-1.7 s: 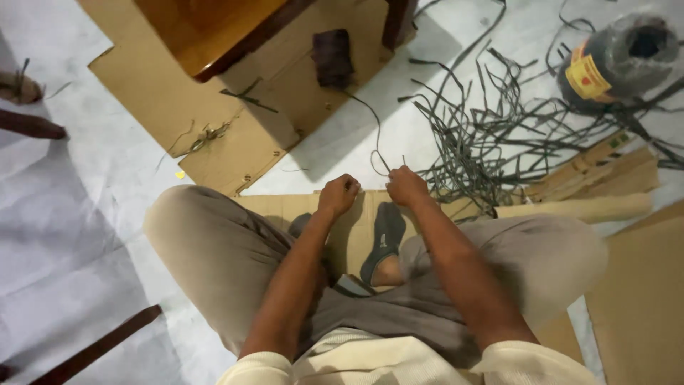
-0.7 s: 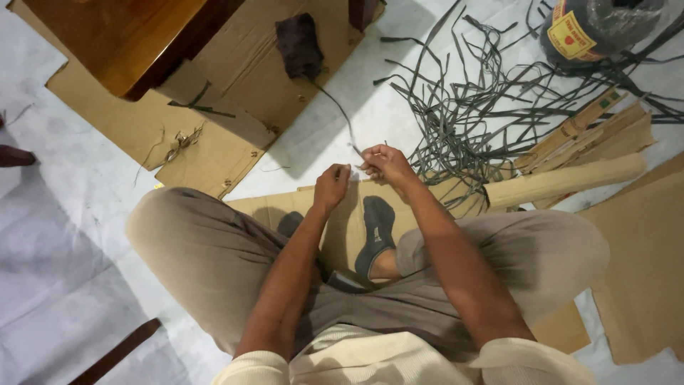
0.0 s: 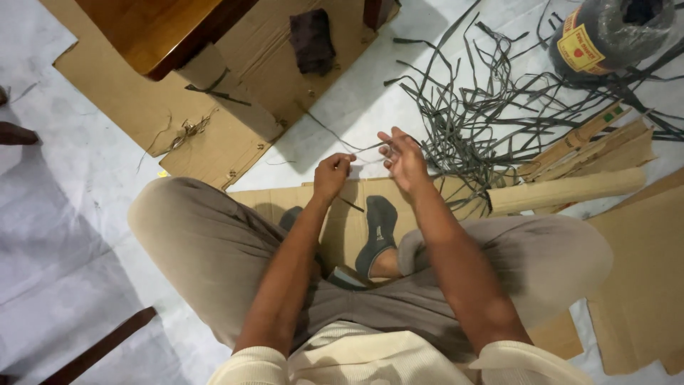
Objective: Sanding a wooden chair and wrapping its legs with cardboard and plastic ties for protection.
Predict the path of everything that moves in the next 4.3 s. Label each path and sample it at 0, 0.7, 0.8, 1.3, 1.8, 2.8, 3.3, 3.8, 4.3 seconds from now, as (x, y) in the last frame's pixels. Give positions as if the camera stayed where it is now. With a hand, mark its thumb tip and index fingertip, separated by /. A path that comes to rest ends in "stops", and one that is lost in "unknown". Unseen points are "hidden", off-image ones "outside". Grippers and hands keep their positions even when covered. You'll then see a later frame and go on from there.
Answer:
long black plastic tie: (358, 149) (374, 190) (300, 236) stops
black plastic tie: hidden hidden (442, 150) (402, 125) (358, 155) (344, 149) (311, 141) (272, 86) (261, 88)
left hand: (347, 156)/(354, 158) (353, 192)/(352, 188) (353, 191)/(350, 180) (367, 160)/(366, 150) (345, 145)/(350, 147) (337, 147)/(340, 144) (306, 155)/(296, 140) (200, 94)/(187, 63) (210, 111)/(212, 102)
right hand: (390, 139)/(391, 131) (399, 152)/(410, 162) (420, 146)/(426, 153) (398, 143)/(398, 128) (369, 163)/(371, 153) (359, 145)/(354, 142) (327, 113)/(328, 115) (271, 77)/(263, 65) (271, 92)/(269, 84)

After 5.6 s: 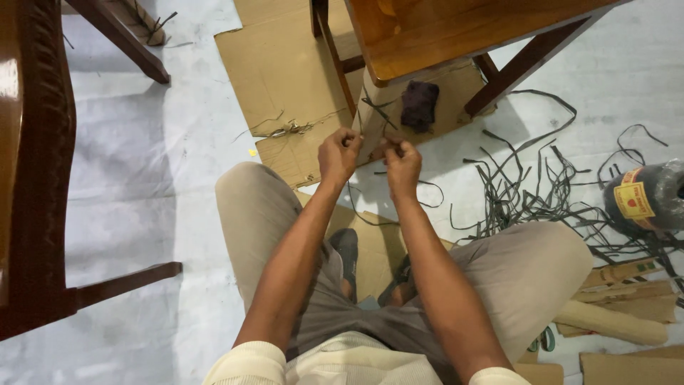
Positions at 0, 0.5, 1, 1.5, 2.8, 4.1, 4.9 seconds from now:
black plastic tie: (359, 124) (360, 126) (362, 132) (357, 140) (353, 125) (348, 121) (347, 120)
left hand: (361, 137)/(357, 137) (362, 142)/(358, 140) (356, 134)/(353, 133) (352, 132)/(356, 136) (347, 137)/(345, 128) (342, 118)/(346, 122) (343, 123)/(346, 127)
right hand: (385, 144)/(383, 135) (393, 140)/(393, 137) (369, 141)/(371, 137) (353, 150)/(354, 146) (361, 132)/(359, 123) (349, 126)/(349, 122) (351, 126)/(348, 120)

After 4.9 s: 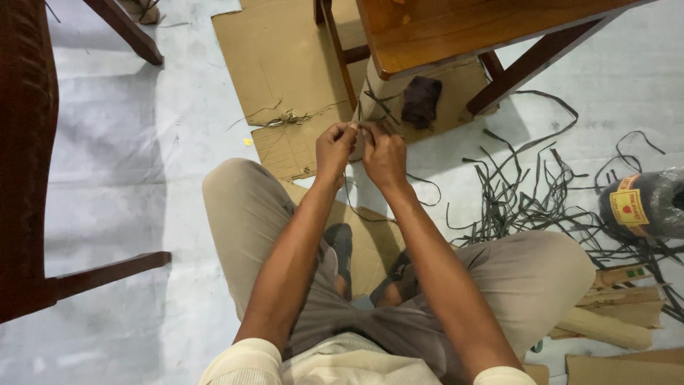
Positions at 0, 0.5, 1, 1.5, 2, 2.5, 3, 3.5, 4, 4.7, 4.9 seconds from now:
left hand: (354, 126)/(357, 130) (356, 127)/(357, 132) (352, 114)/(353, 123) (350, 108)/(351, 114) (347, 115)/(348, 121) (345, 116)/(345, 122) (360, 126)/(359, 130) (366, 129)/(364, 117) stops
right hand: (365, 132)/(363, 125) (364, 133)/(363, 128) (373, 130)/(373, 127) (390, 136)/(387, 129) (394, 136)/(394, 120) (386, 139)/(382, 125) (373, 130)/(370, 120) (378, 130)/(378, 121) (375, 131)/(375, 122) (379, 124)/(379, 122) (379, 125)/(377, 120)

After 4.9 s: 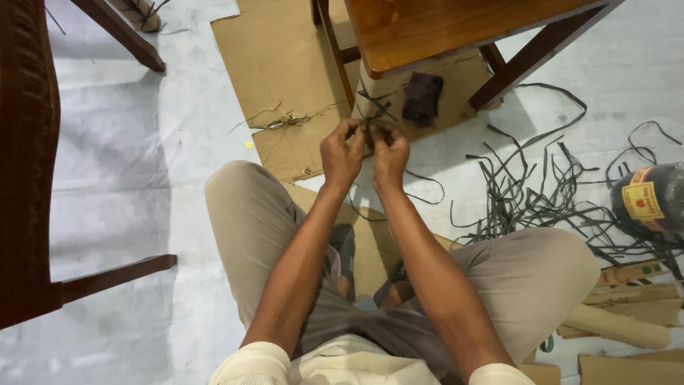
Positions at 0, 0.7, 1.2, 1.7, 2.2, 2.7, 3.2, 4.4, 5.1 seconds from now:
left hand: (360, 127)/(358, 123) (359, 127)/(358, 123) (363, 128)/(360, 123) (360, 127)/(359, 124) (362, 127)/(360, 122) (357, 123)/(356, 119) (360, 129)/(357, 125) (366, 130)/(361, 131) (372, 178)/(369, 176)
right hand: (374, 127)/(372, 123) (368, 136)/(368, 127) (370, 132)/(368, 127) (368, 134)/(366, 129) (370, 135)/(370, 128) (382, 141)/(383, 133) (377, 148)/(379, 147) (368, 175)/(366, 174) (404, 209)/(405, 203)

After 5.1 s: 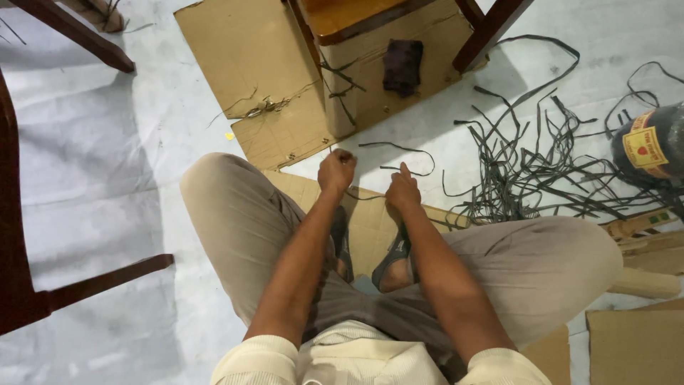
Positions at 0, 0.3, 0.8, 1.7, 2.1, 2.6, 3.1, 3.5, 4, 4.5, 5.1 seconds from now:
black plastic tie: (430, 156) (422, 165) (388, 145) (334, 150) (346, 143) (316, 107) (314, 107) (297, 129) (300, 131) (295, 124) (301, 120)
left hand: (354, 157)/(350, 155) (363, 170)/(359, 167) (360, 159)/(356, 154) (293, 111)/(299, 113) (289, 79)/(288, 66) (302, 96)/(306, 86) (307, 116)/(307, 118) (320, 121)/(322, 122) (325, 126)/(328, 126) stops
right hand: (392, 185)/(392, 179) (389, 191)/(391, 177) (364, 167)/(360, 159) (366, 151)/(367, 155) (369, 110)/(372, 114) (348, 96)/(346, 90) (354, 111)/(353, 115) (330, 130)/(328, 131) (324, 139)/(327, 136) (327, 118)/(321, 118) (329, 115)/(332, 114)

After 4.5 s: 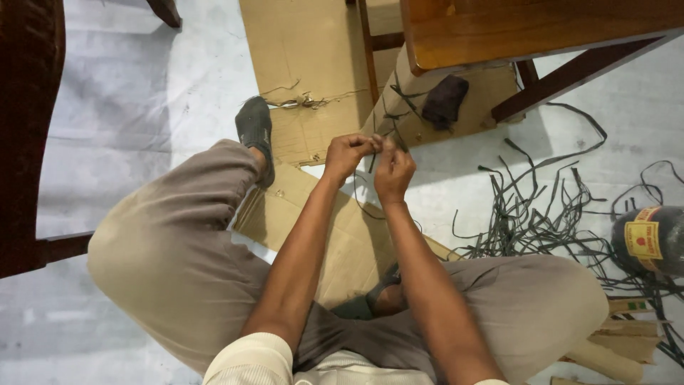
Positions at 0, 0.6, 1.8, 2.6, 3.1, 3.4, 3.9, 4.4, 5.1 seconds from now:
black plastic tie: (378, 144) (377, 139) (373, 131) (375, 132) (372, 138) (375, 134) (379, 127) (378, 126) (380, 135)
left hand: (372, 144)/(375, 143) (371, 148)/(373, 145) (365, 121)/(369, 130) (370, 130)/(373, 136) (369, 142)/(363, 137) (365, 135)/(360, 134) (360, 122)/(353, 124) (360, 118)/(354, 122) (375, 142)/(368, 142)
right hand: (387, 139)/(378, 136) (380, 134)/(383, 133) (379, 136)/(380, 132) (380, 137)/(379, 131) (378, 143)/(378, 136) (384, 142)/(384, 136) (396, 139)/(394, 132) (402, 141)/(400, 131) (383, 140)/(384, 129)

